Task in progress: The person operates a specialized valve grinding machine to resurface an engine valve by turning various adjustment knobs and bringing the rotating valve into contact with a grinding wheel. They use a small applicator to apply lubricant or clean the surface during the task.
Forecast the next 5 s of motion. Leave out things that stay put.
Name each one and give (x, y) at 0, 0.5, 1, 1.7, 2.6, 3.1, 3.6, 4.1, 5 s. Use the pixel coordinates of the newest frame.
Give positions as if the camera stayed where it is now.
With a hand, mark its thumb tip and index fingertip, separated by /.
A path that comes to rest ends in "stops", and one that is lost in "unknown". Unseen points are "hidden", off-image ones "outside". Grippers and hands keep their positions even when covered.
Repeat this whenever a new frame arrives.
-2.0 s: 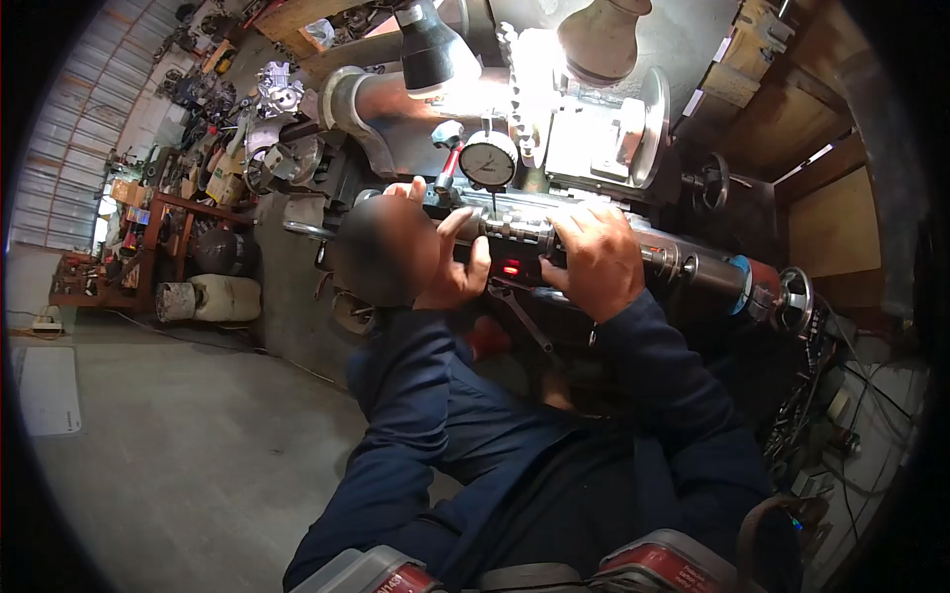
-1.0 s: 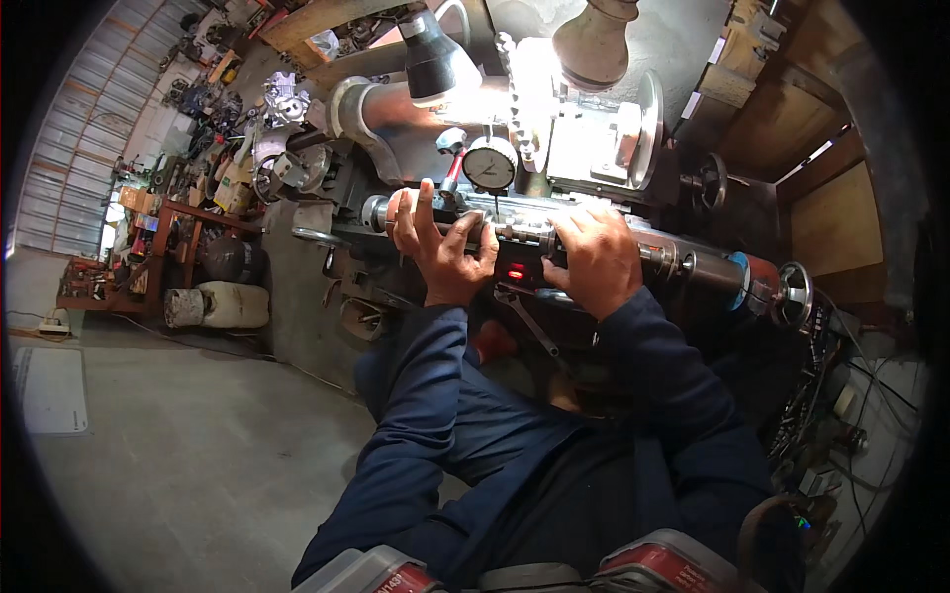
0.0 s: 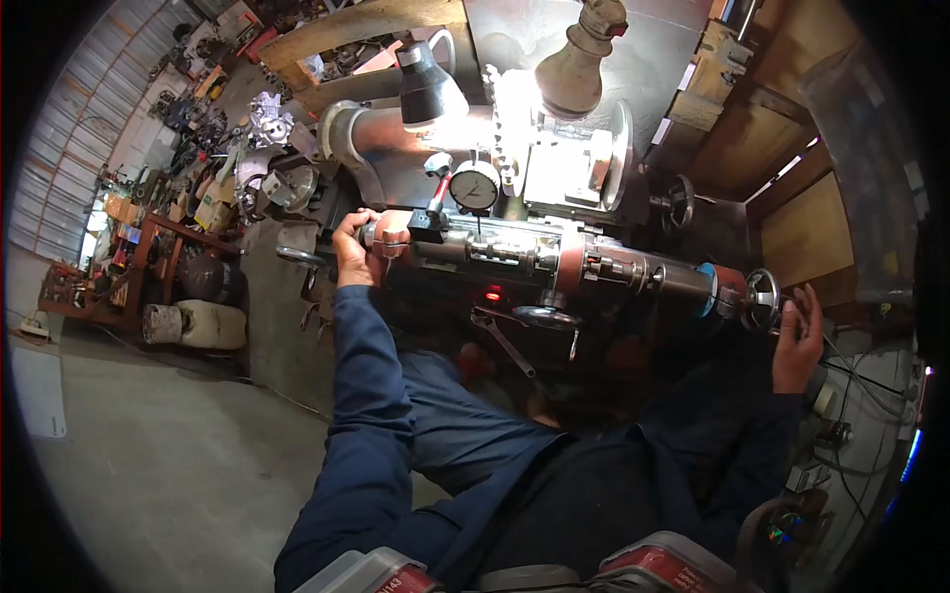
left hand: (361, 214)/(365, 212) (318, 222)/(325, 223) (324, 219)/(330, 218) (326, 218)/(331, 218) (328, 188)/(365, 207) (372, 197)/(379, 220) (360, 219)/(371, 222) (448, 258)/(437, 236) (400, 242)/(387, 223)
right hand: (793, 302)/(804, 286) (771, 322)/(771, 316) (791, 309)/(785, 307) (762, 292)/(759, 288) (788, 286)/(781, 286) (765, 297)/(759, 295) (571, 275)/(588, 223) (532, 279)/(537, 241) (533, 278)/(538, 243)

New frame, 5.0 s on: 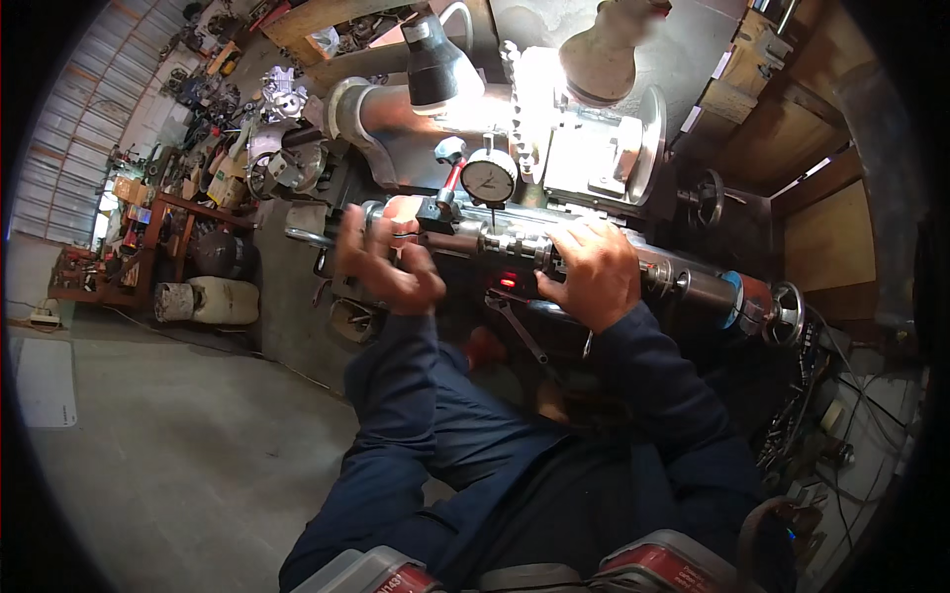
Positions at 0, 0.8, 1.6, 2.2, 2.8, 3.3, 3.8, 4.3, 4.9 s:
left hand: (409, 230)/(396, 208) (374, 200)/(374, 194) (334, 207)/(335, 206) (335, 208)/(336, 207) (338, 198)/(344, 197) (339, 172)/(368, 190) (381, 177)/(392, 200) (374, 199)/(384, 201) (458, 251)/(451, 227)
right hand: (550, 273)/(557, 236) (744, 328)/(771, 293) (780, 331)/(781, 324) (811, 299)/(805, 296) (785, 302)/(783, 300) (795, 343)/(792, 342) (810, 291)/(803, 293) (745, 265)/(762, 239) (546, 272)/(553, 234)

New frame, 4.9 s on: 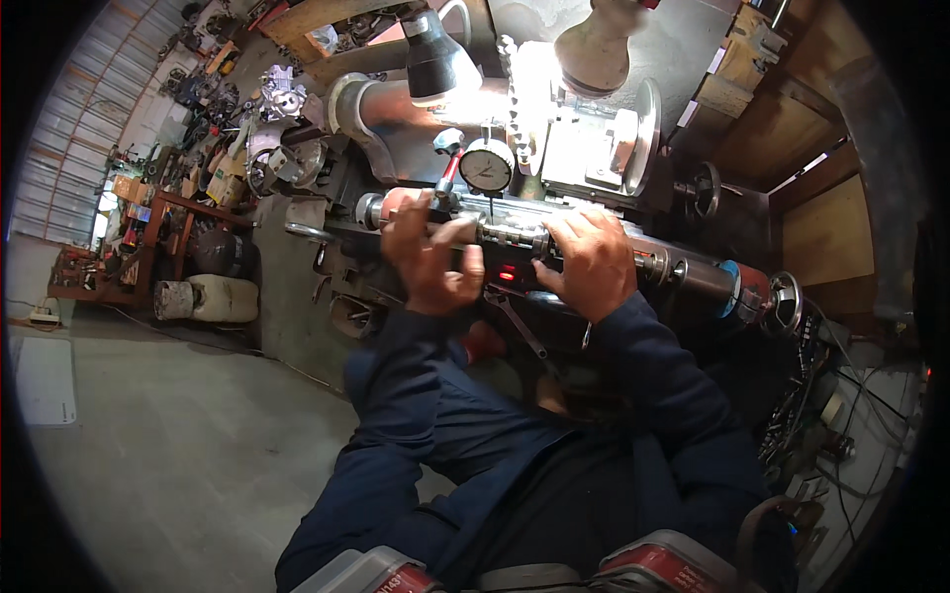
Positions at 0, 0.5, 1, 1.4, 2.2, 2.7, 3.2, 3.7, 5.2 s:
left hand: (456, 241)/(450, 218) (479, 234)/(476, 213) (359, 204)/(368, 188) (376, 196)/(395, 191) (333, 211)/(339, 209) (356, 190)/(367, 190) (361, 189)/(374, 188) (379, 176)/(387, 195) (481, 235)/(471, 215)
right hand: (545, 262)/(551, 224) (546, 264)/(551, 225) (544, 264)/(552, 225) (663, 272)/(690, 212) (788, 301)/(794, 282) (784, 335)/(783, 328) (810, 290)/(806, 285) (782, 312)/(779, 310) (544, 259)/(550, 224)

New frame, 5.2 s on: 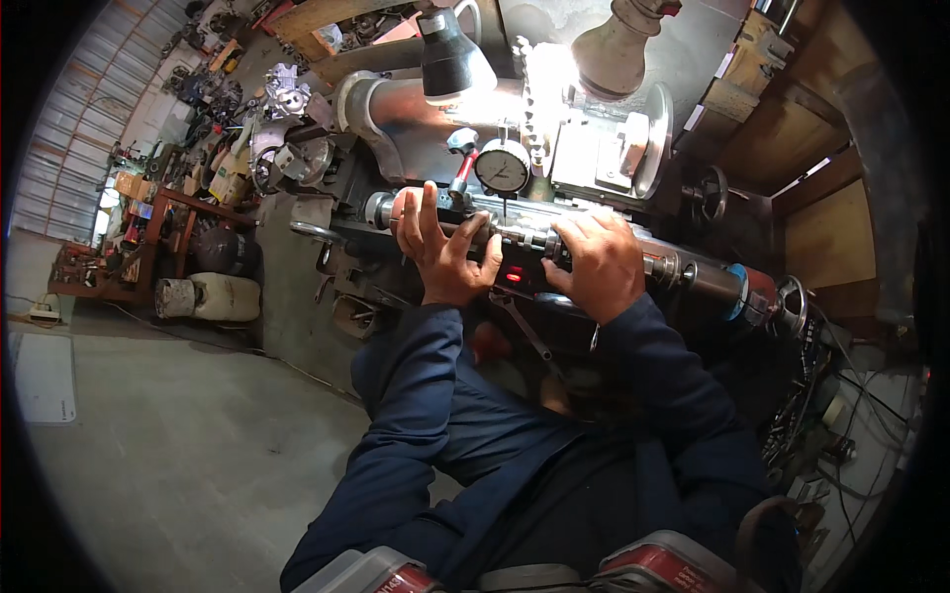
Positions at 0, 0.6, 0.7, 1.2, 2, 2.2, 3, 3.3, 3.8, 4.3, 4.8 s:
left hand: (492, 236)/(483, 216) (369, 193)/(385, 188) (380, 181)/(396, 191) (385, 186)/(391, 181) (353, 207)/(372, 201) (361, 198)/(387, 195) (376, 178)/(393, 196) (382, 184)/(392, 197) (354, 209)/(361, 192) (491, 235)/(485, 214) (378, 198)/(386, 186)
right hand: (555, 261)/(562, 226) (554, 263)/(560, 223) (562, 266)/(570, 216) (821, 303)/(830, 288) (793, 291)/(788, 287) (786, 310)/(781, 308) (816, 290)/(817, 282) (701, 245)/(721, 205) (556, 264)/(557, 227) stops

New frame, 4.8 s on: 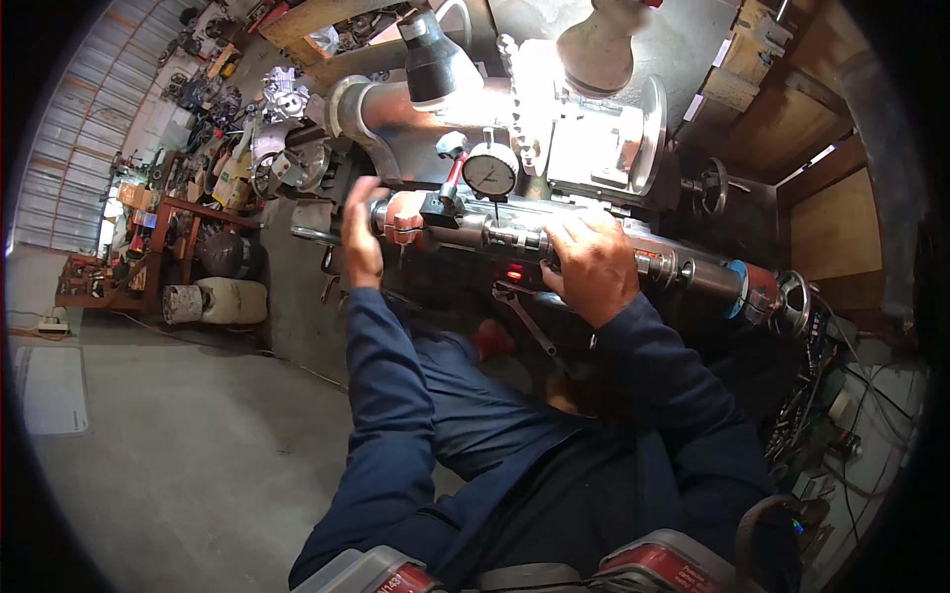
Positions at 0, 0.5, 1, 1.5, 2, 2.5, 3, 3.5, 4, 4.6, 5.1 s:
round knurled steel adjustment knob: (378, 215) (378, 215) (381, 216) (371, 218) (377, 214) (373, 220) (361, 216) (349, 199) (314, 198) (370, 209) (393, 206)
left hand: (374, 203)/(382, 190) (374, 206)/(384, 180) (370, 193)/(381, 195) (349, 203)/(361, 203) (357, 196)/(372, 195) (356, 198)/(369, 196) (360, 189)/(373, 187) (316, 180)/(325, 175) (316, 176)/(324, 172) (347, 196)/(363, 193) (376, 185)/(394, 190)
right hand: (552, 267)/(552, 223) (820, 303)/(834, 278) (815, 290)/(816, 277) (808, 281)/(799, 274) (788, 316)/(784, 313) (804, 333)/(802, 325) (796, 315)/(817, 306) (786, 431)/(780, 428) (804, 414)/(804, 414) (793, 397)/(789, 398) (874, 304)/(856, 283)

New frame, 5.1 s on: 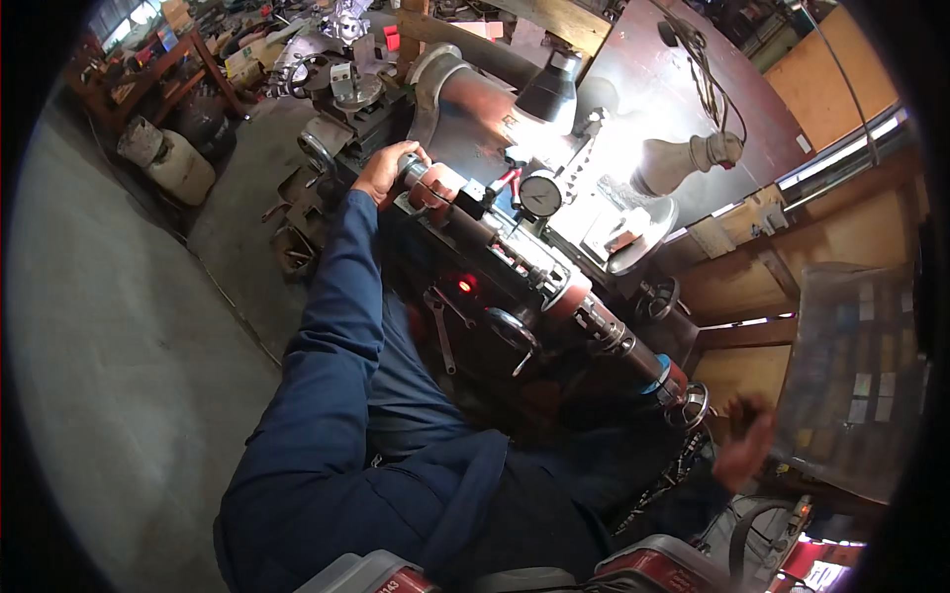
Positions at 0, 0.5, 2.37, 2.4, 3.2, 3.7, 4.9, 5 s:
left hand: (410, 143)/(419, 157) (417, 144)/(427, 148) (397, 143)/(403, 146) (391, 143)/(396, 143) (474, 255)/(483, 252) (477, 252)/(483, 247) (487, 251)/(492, 252) (489, 250)/(493, 251)
right hand: (760, 417)/(749, 400) (428, 124)/(441, 118) (668, 379)/(679, 361) (706, 390)/(717, 373) (687, 390)/(681, 385) (674, 427)/(674, 422) (677, 420)/(672, 419) (683, 423)/(676, 424)

